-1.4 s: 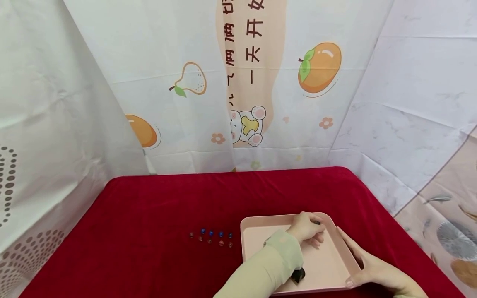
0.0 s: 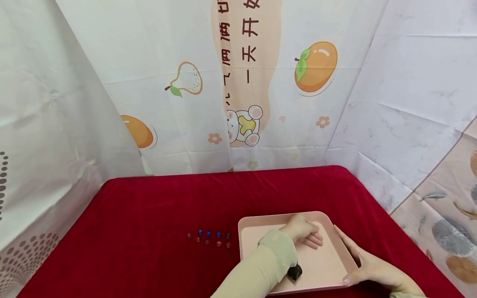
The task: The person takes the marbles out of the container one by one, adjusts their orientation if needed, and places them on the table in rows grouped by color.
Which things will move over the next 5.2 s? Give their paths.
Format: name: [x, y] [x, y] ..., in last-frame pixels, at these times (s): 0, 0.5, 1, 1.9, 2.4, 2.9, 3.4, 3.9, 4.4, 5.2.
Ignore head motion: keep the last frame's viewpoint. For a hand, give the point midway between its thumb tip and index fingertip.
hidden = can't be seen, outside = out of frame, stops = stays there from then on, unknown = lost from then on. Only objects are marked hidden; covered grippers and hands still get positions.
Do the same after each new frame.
blue glass marble: hidden hidden hidden [310, 219] [305, 221] [300, 227] [291, 234] [273, 235] [247, 226] [204, 213]
left hand: [321, 235] [324, 230] [328, 230] [318, 228] [312, 228] [308, 234] [298, 241] [279, 242] [252, 231] [206, 216]

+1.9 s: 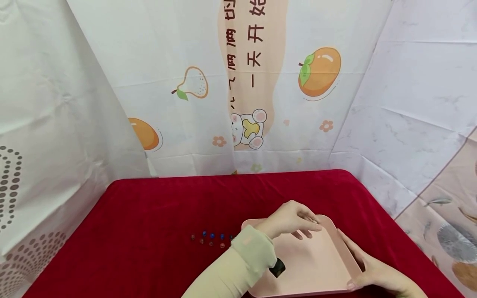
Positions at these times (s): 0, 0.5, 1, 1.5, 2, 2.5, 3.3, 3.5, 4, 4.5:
blue glass marble: [314, 221] [308, 223] [303, 229] [294, 235] [276, 236] [251, 227] [208, 214] [202, 212] [195, 213] hidden
left hand: [322, 230] [316, 231] [312, 236] [301, 243] [283, 243] [255, 232] [210, 217] [204, 215] [195, 216] unknown

